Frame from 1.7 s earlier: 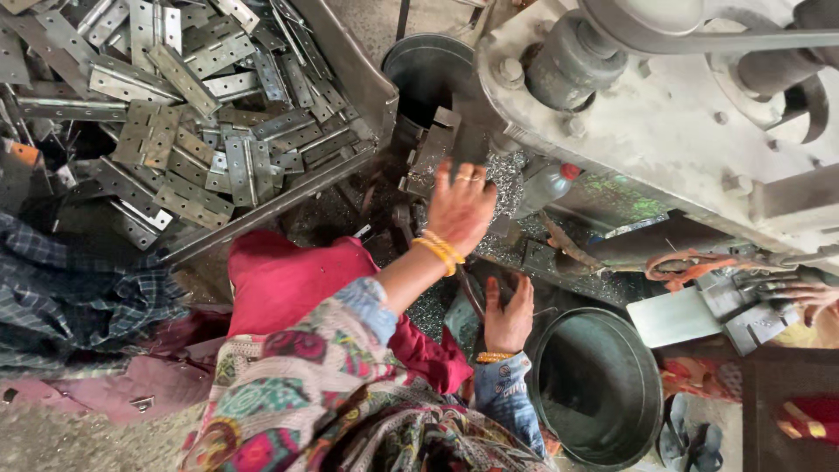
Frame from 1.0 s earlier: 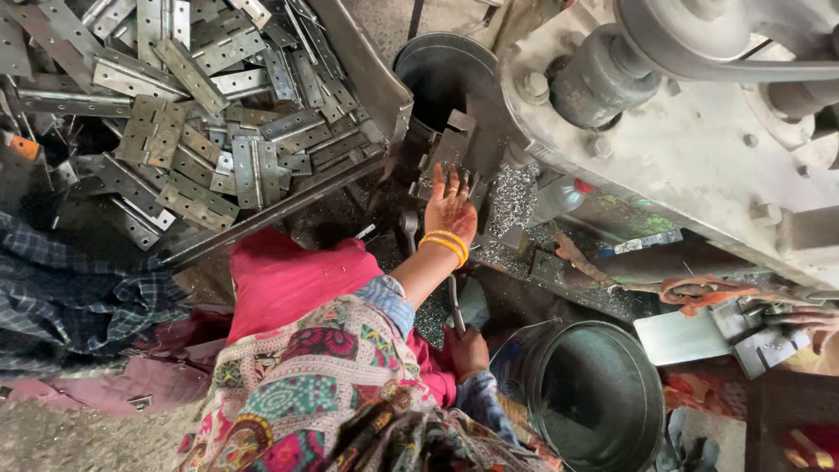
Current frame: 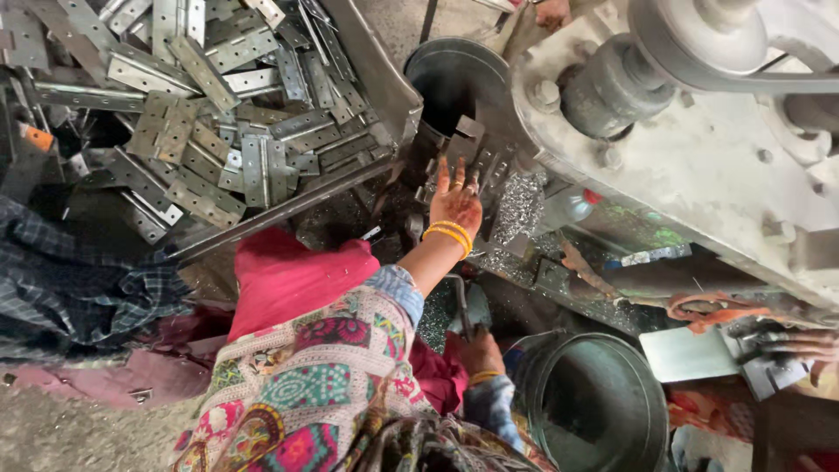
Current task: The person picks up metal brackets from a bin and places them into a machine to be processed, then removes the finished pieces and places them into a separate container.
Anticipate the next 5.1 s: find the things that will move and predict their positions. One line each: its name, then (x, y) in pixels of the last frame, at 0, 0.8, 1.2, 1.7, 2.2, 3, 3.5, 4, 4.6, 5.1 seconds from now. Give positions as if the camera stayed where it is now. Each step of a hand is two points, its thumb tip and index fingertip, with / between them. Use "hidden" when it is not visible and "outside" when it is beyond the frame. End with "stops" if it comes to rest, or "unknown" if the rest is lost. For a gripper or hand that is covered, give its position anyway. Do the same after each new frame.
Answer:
bent metal lever handle: (459, 287) (468, 273) (463, 279) (459, 292) (464, 290) (464, 286) (460, 284) (464, 284) (472, 292) (466, 287)
perforated steel hinge: hidden (287, 145) (442, 179) (472, 191) (477, 195) (486, 173) (487, 162) (486, 177) (488, 182) (481, 188)
left hand: (468, 195)/(475, 172) (304, 168)/(285, 134) (445, 201)/(445, 187) (474, 211)/(472, 189) (451, 189)/(465, 169) (454, 179)/(461, 164) (455, 168)/(468, 152) (472, 208)/(473, 186) (489, 225)/(487, 209) (476, 207)/(474, 187)
right hand: (450, 326)/(474, 330) (487, 299)/(508, 290) (467, 324)/(490, 314) (453, 323)/(474, 328) (451, 327)/(468, 333) (454, 330)/(474, 336) (447, 323)/(468, 326) (471, 324)/(497, 316) (492, 304)/(517, 304) (457, 317)/(483, 317)

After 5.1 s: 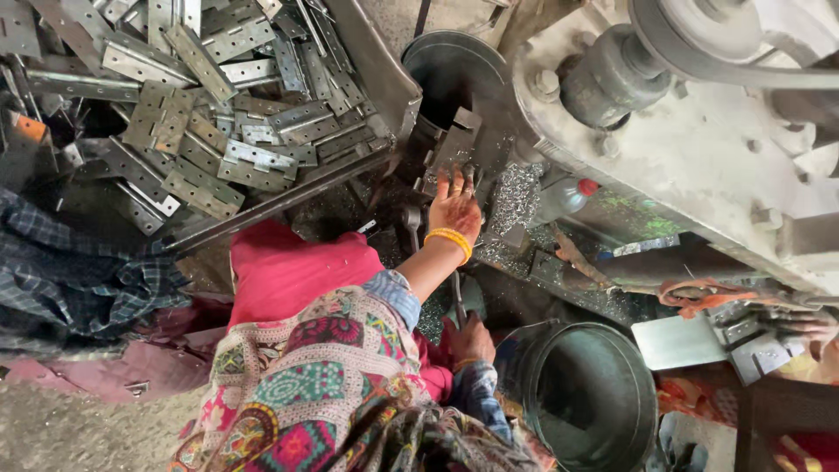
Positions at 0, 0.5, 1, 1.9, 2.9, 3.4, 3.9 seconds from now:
perforated steel hinge: (469, 186) (472, 181) (469, 164) (483, 156) stops
perforated steel hinge: hidden hidden (251, 161) (244, 153) (462, 192) (455, 197) (452, 193)
left hand: (465, 204)/(463, 185) (463, 207)/(466, 183) (442, 166)/(444, 140) (282, 168)/(278, 150) (446, 197)/(437, 191) (455, 223)/(453, 199) (454, 218)/(453, 196)

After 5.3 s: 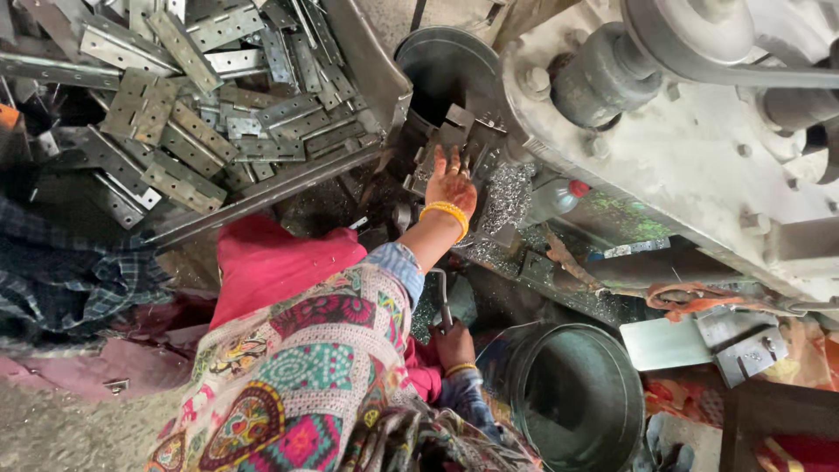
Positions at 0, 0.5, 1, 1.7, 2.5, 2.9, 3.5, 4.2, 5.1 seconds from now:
bent metal lever handle: (442, 283) (449, 283) (454, 276) (459, 279) (453, 277) (453, 276) (449, 280) (440, 303) (457, 267)
perforated steel hinge: (472, 164) (485, 157) (477, 171) (466, 177) (462, 190) (463, 189) (473, 179) (470, 158) (479, 152)
perforated steel hinge: hidden hidden hidden hidden hidden hidden hidden (276, 119) (295, 99)
left hand: (462, 189)/(461, 175) (470, 175)/(477, 153) (476, 214)/(480, 202) (458, 214)/(453, 200) (453, 218)/(447, 210) (454, 217)/(445, 215) (459, 205)/(456, 191) (463, 193)/(469, 173) (313, 118)/(311, 105)
right hand: (435, 318)/(452, 321) (431, 319)/(446, 324) (457, 299)/(475, 292) (455, 300)/(479, 290) (451, 307)/(467, 311) (446, 311)/(451, 312) (439, 313)/(448, 319) (432, 317)/(444, 321) (461, 308)/(474, 302)

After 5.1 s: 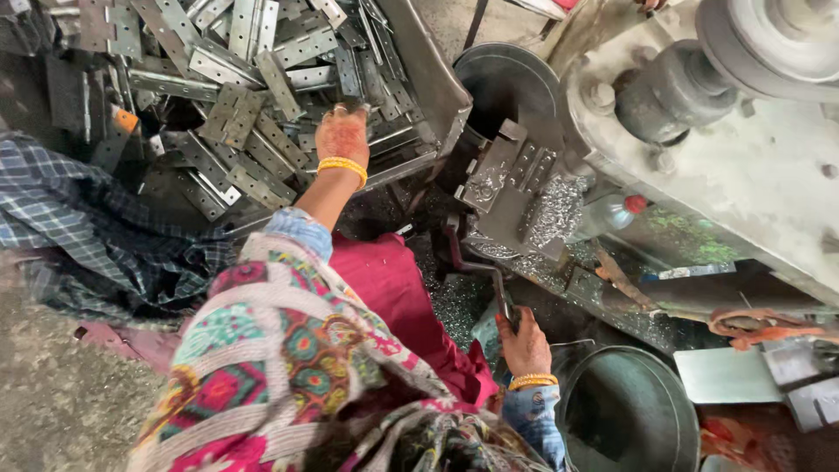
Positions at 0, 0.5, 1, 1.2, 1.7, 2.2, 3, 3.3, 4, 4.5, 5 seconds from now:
bent metal lever handle: (497, 277) (494, 303) (474, 292) (479, 291) (474, 294) (480, 284) (476, 293) (474, 295) (501, 289) (498, 287) (490, 283)
perforated steel hinge: (349, 110) (492, 213) (489, 202) (500, 194) (493, 192) (504, 173) (506, 178) (517, 171) (526, 166) (500, 194) (509, 182)
left hand: (364, 128)/(362, 116) (495, 234)/(492, 226) (488, 220)/(489, 206) (492, 212)/(494, 191) (480, 208)/(487, 187) (474, 176)/(478, 158) (492, 195)/(500, 170) (502, 191)/(512, 167) (531, 215)/(530, 205) (494, 231)/(492, 211) (486, 194)/(493, 171)
right hand: (499, 319)/(513, 314) (485, 317)/(508, 306) (473, 326)/(483, 331) (478, 322)/(491, 327) (472, 324)/(482, 331) (476, 322)/(490, 330) (471, 329)/(485, 335) (470, 330)/(486, 331) (494, 309)/(515, 309) (494, 318)/(514, 322) (488, 328)/(489, 322)

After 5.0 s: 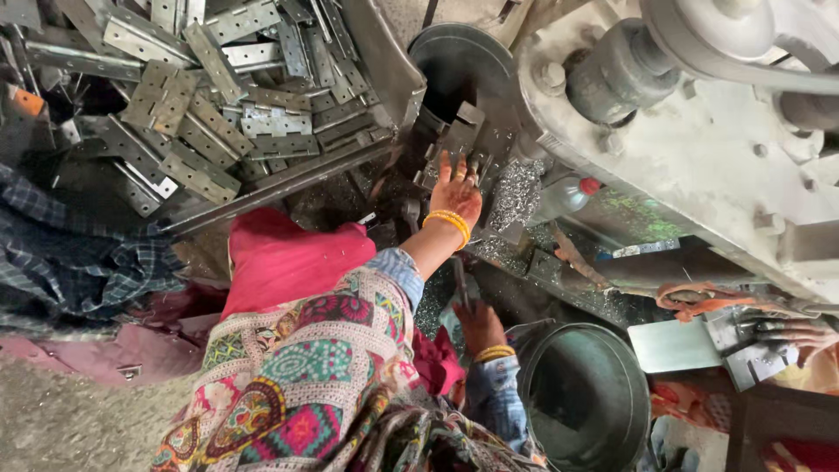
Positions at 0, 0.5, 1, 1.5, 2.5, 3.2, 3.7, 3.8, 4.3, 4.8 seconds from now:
bent metal lever handle: (459, 271) (452, 277) (465, 308) (460, 281) (450, 276) (455, 276) (458, 270) (449, 277) (457, 284) (459, 272)
perforated steel hinge: (475, 170) (486, 153) (497, 158) (493, 153) (493, 153) (493, 153) hidden hidden hidden hidden
perforated steel hinge: hidden hidden hidden (259, 90) (468, 183) (466, 187) (479, 161) (483, 162) (495, 158) (482, 165)
left hand: (453, 183)/(459, 161) (470, 192)/(473, 169) (492, 193)/(488, 165) (267, 118)/(256, 99) (463, 200)/(463, 178) (464, 196)/(468, 174) (456, 156)/(452, 131) (457, 166)/(457, 141) (468, 171)/(475, 148) (480, 213)/(484, 197)
right hand: (458, 316)/(458, 310) (449, 311)/(459, 318) (449, 317)/(454, 317) (456, 320)/(468, 323) (453, 304)/(468, 304) (455, 314)/(466, 315) (456, 310)/(469, 314) (445, 312)/(458, 314) (445, 315)/(458, 320) (453, 308)/(476, 300)

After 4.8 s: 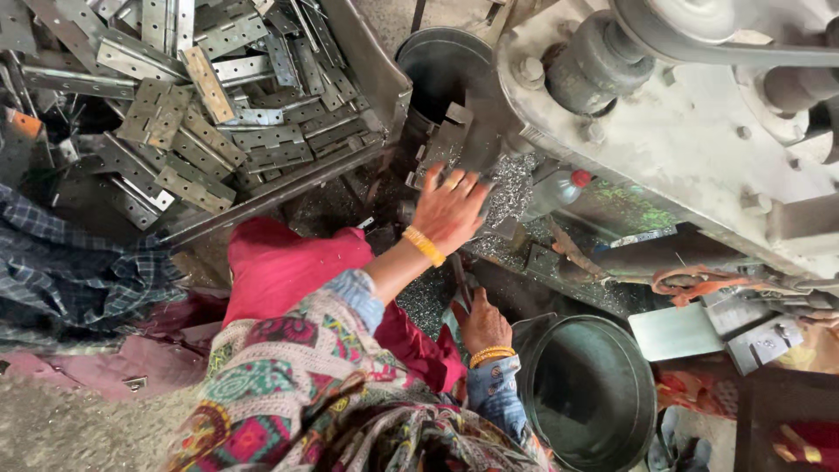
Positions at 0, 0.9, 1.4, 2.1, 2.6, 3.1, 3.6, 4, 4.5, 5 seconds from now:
bent metal lever handle: (459, 271) (458, 287) (461, 278) (455, 281) (454, 278) (453, 277) (461, 269) (504, 291) (464, 273) (447, 276)
perforated steel hinge: (475, 164) (462, 191) (461, 187) (467, 175) (470, 155) (477, 154) stops
perforated steel hinge: hidden hidden hidden hidden hidden hidden (294, 118) (424, 246) (453, 194) (457, 178)
left hand: (476, 212)/(479, 195) (459, 210)/(464, 183) (460, 215)/(456, 201) (465, 196)/(464, 174) (468, 188)/(472, 166) (324, 156)/(322, 142) (304, 143)/(297, 118) (423, 243)/(429, 219) (451, 208)/(451, 185) (456, 201)/(456, 185)
right hand: (454, 308)/(477, 299) (454, 311)/(464, 318) (456, 308)/(465, 313) (453, 318)/(466, 323) (453, 317)/(469, 317) (450, 318)/(461, 323) (466, 305)/(491, 297) (440, 262)/(449, 244) (464, 302)/(476, 297) (450, 310)/(460, 317)

